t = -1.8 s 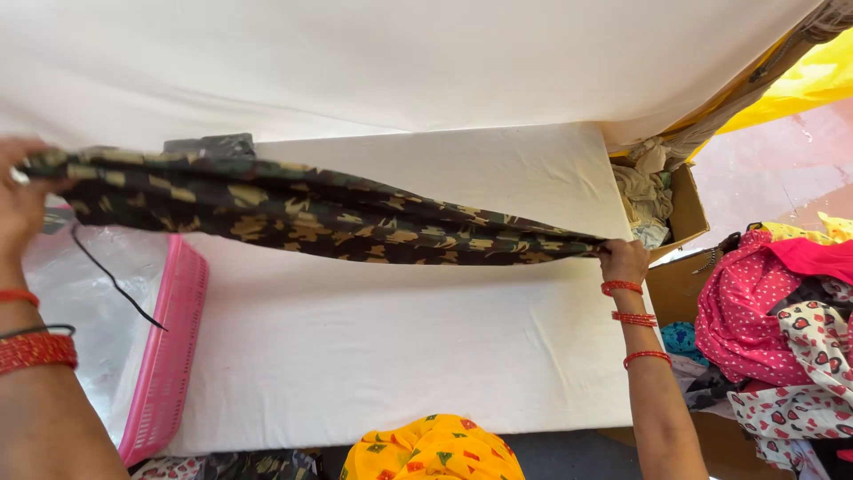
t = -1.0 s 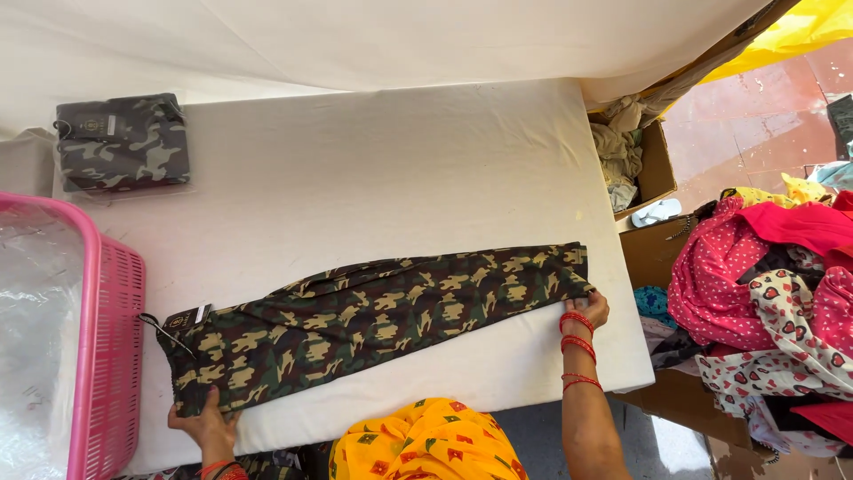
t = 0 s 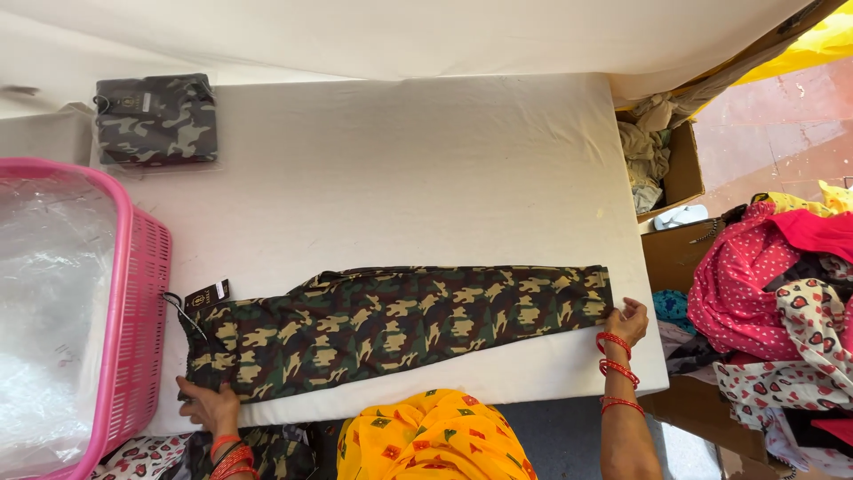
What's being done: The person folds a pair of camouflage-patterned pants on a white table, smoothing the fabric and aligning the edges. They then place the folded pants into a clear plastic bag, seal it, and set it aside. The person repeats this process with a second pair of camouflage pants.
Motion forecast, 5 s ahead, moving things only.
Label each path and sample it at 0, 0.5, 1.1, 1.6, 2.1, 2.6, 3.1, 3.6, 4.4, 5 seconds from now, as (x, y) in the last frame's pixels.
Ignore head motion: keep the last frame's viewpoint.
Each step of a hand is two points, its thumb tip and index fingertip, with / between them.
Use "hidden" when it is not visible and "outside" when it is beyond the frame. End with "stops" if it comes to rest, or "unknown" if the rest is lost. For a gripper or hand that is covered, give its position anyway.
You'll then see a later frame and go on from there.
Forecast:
green camouflage pants: (397, 321) (393, 309) (392, 298) (390, 304) (393, 309) stops
left hand: (220, 383)/(169, 379) (369, 290)/(362, 263) (332, 255)/(326, 239) (320, 262)/(319, 254) (309, 267)/(312, 263) (319, 320)/(304, 303) (274, 362)/(255, 347) (253, 362)/(236, 346) (377, 306)/(363, 279) (350, 278)/(341, 253)
right hand: (620, 307)/(627, 303) (430, 319)/(438, 285) (586, 259)/(589, 244) (585, 255)/(594, 248) (586, 267)/(599, 257) (585, 260)/(597, 257) (587, 261)/(599, 264) (588, 264)/(605, 264) (424, 318)/(435, 282) (571, 264)/(596, 244)

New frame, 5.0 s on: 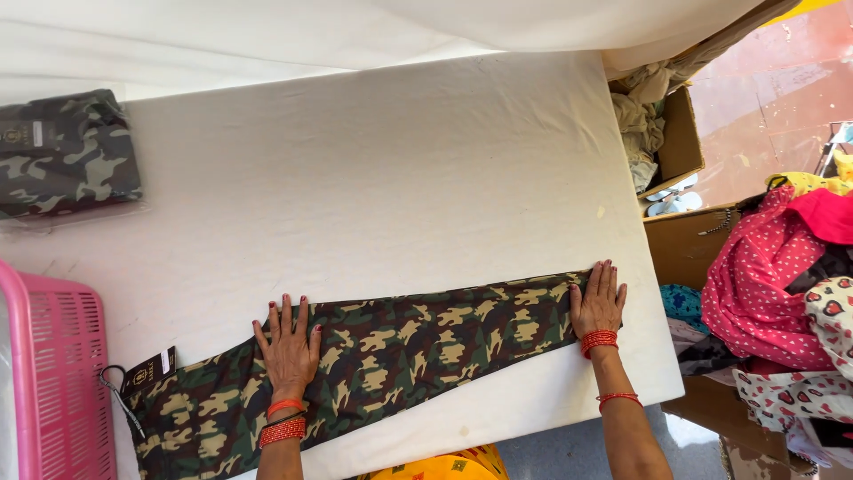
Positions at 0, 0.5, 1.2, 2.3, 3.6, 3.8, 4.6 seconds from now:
green camouflage pants: (380, 357) (380, 350) (371, 353) (369, 373) (378, 372) (381, 367) (372, 368)
left hand: (319, 324)/(305, 295) (384, 351)/(359, 324) (278, 391)/(251, 371) (294, 368)/(300, 358) (346, 350)/(337, 319) (345, 349)/(335, 319) (390, 392)/(378, 370)
right hand: (574, 284)/(601, 259) (456, 328)/(478, 297) (570, 297)/(594, 270) (521, 345)/(519, 318) (579, 289)/(613, 269) (573, 297)/(614, 291) (560, 317)/(583, 308)

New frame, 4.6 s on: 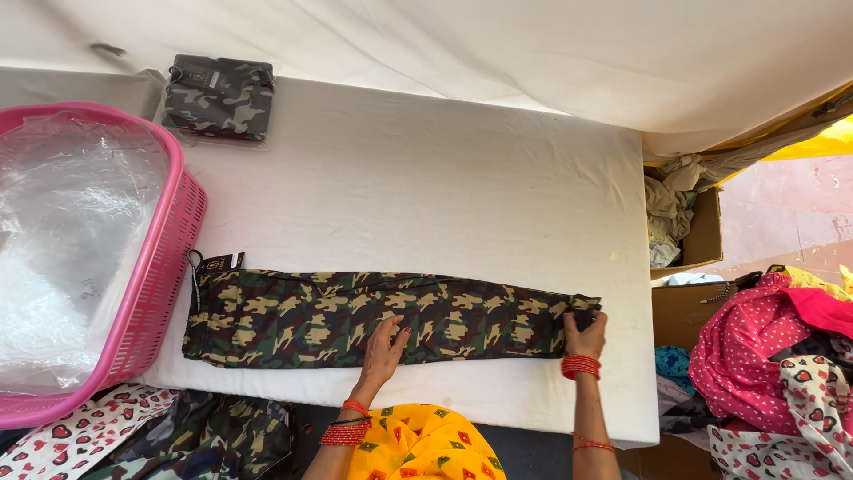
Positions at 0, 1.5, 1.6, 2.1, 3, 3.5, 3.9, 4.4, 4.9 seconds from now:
green camouflage pants: (393, 317) (458, 322) (479, 324) (427, 324) (412, 320) (411, 320) (416, 318) stops
left hand: (407, 331)/(401, 313) (559, 372)/(544, 373) (573, 378)/(559, 379) (397, 306)/(390, 300) (335, 309)/(330, 288) (414, 318)/(407, 288) (416, 329)/(413, 298) (446, 321)/(448, 291) (350, 298)/(320, 284)
right hand: (565, 314)/(586, 313) (470, 326)/(492, 301) (493, 328)/(516, 304) (487, 362)/(494, 343) (469, 375)/(478, 370) (439, 315)/(459, 284) (514, 296)/(535, 276) (468, 303)/(488, 276) (515, 304)/(539, 287)

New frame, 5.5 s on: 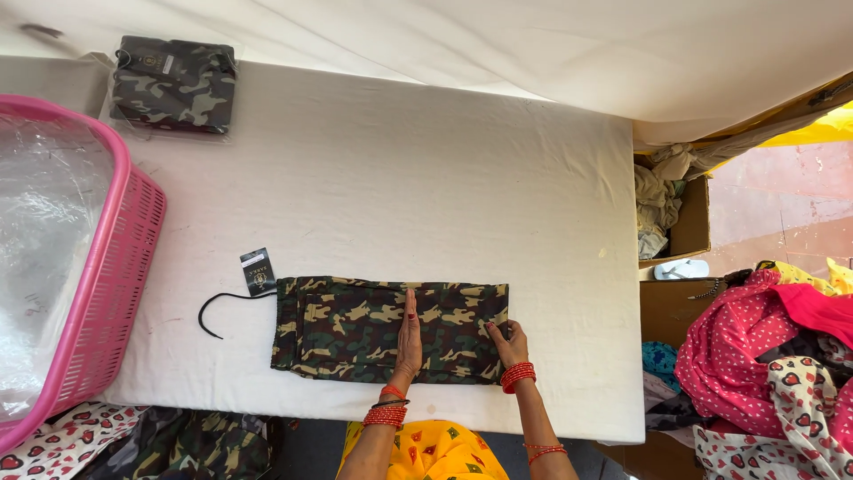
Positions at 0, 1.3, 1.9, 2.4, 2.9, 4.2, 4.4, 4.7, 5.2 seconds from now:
green camouflage pants: (392, 331) (384, 329) (375, 331) (375, 328) (372, 332) (419, 282) (413, 286) (415, 289) (425, 298)
left hand: (411, 314)/(406, 287) (386, 381)/(408, 376) (367, 342)/(364, 313) (360, 296)/(350, 267) (330, 293)/(315, 269) (353, 346)/(347, 319) (339, 342)/(337, 308) (338, 369)/(335, 340) (376, 345)/(380, 331)
right hand: (490, 324)/(502, 322) (332, 320)/(351, 296) (370, 375)/(375, 338) (390, 377)/(395, 340) (417, 317)/(444, 292) (455, 312)/(450, 299) (464, 350)/(459, 333) (441, 352)/(439, 332) (427, 350)/(420, 340)

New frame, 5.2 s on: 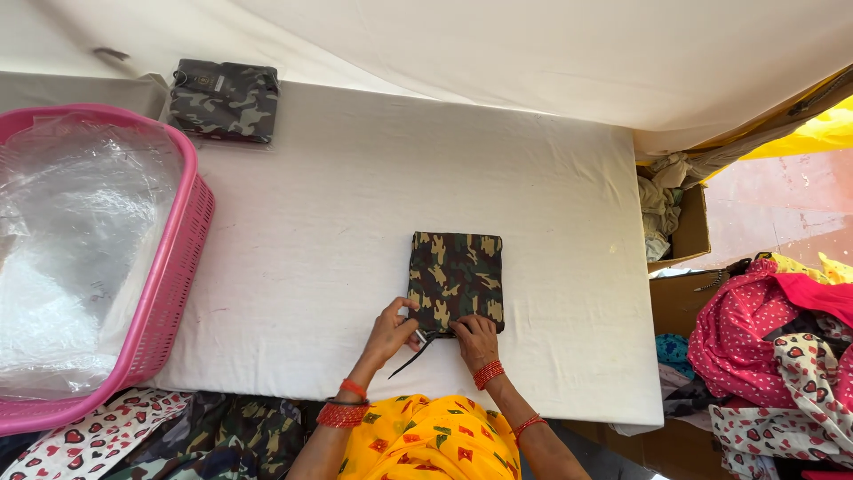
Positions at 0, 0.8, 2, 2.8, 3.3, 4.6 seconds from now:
clear plastic bag: hidden hidden (55, 237) (332, 285) (329, 285) (318, 261)
left hand: (415, 322)/(417, 312) (287, 291)/(291, 280) (99, 286)/(101, 277) (329, 341)/(343, 322) (292, 300)/(291, 297) (375, 367)/(379, 360)
right hand: (458, 331)/(452, 322) (428, 338)/(430, 307) (463, 309)/(480, 293) (343, 353)/(373, 286) (391, 316)/(388, 315) (381, 319)/(374, 315)

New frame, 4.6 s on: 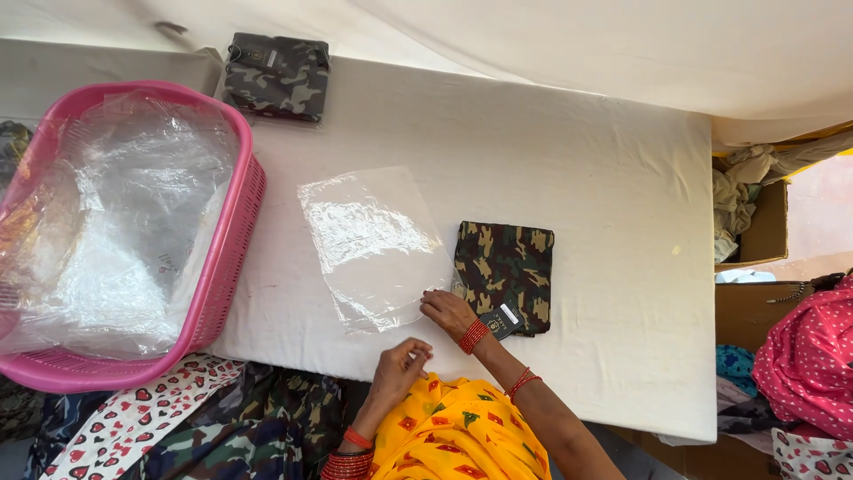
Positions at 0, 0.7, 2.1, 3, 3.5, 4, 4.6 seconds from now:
clear plastic bag: (373, 248) (368, 265) (358, 293) (383, 280) (355, 268) (354, 273) (377, 338)
left hand: (423, 358)/(427, 351) (410, 335)/(409, 320) (413, 321)/(409, 299) (408, 339)/(405, 298) (422, 316)/(392, 293) (411, 301)/(429, 277) (446, 304)/(447, 314)
right hand: (432, 311)/(425, 306) (425, 307)/(420, 300) (421, 323)/(428, 319) (423, 338)/(414, 332) (522, 314)/(553, 304) (519, 304)/(537, 306) (519, 309)/(508, 291)

